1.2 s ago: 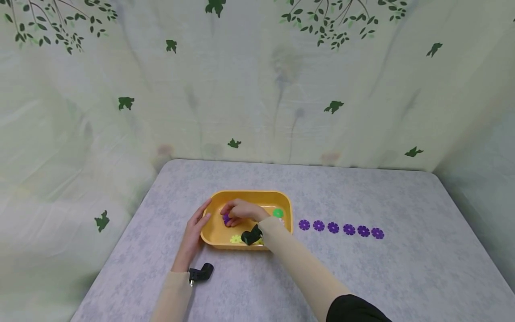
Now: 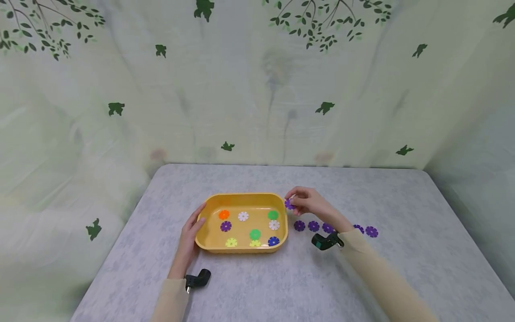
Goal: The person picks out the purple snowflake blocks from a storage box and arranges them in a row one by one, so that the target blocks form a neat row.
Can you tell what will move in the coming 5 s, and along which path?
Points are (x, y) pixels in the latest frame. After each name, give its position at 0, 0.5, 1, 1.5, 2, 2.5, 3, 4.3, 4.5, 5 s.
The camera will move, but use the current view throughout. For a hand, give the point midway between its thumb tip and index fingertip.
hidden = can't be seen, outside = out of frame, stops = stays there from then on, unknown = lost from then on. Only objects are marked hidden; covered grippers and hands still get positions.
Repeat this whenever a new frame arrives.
purple snowflake block: (290, 205) (350, 213) (388, 230) stops
purple snowflake block: (226, 226) (226, 226) (226, 226) (226, 226) (226, 226) (226, 226) (226, 226) (229, 226) (232, 222) (255, 210)
right hand: (280, 199) (341, 208) (379, 223) (377, 223) (328, 201) (261, 204) (228, 210) (221, 227) (223, 219) (247, 206)

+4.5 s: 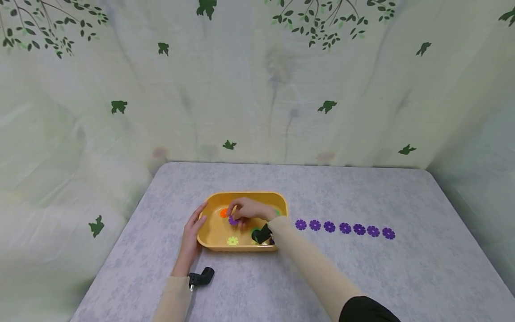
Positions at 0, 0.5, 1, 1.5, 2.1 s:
purple snowflake block: (233, 220) (256, 209) (307, 207) (367, 217) (403, 233)
right hand: (224, 217) (248, 204) (297, 202) (359, 212) (396, 228)

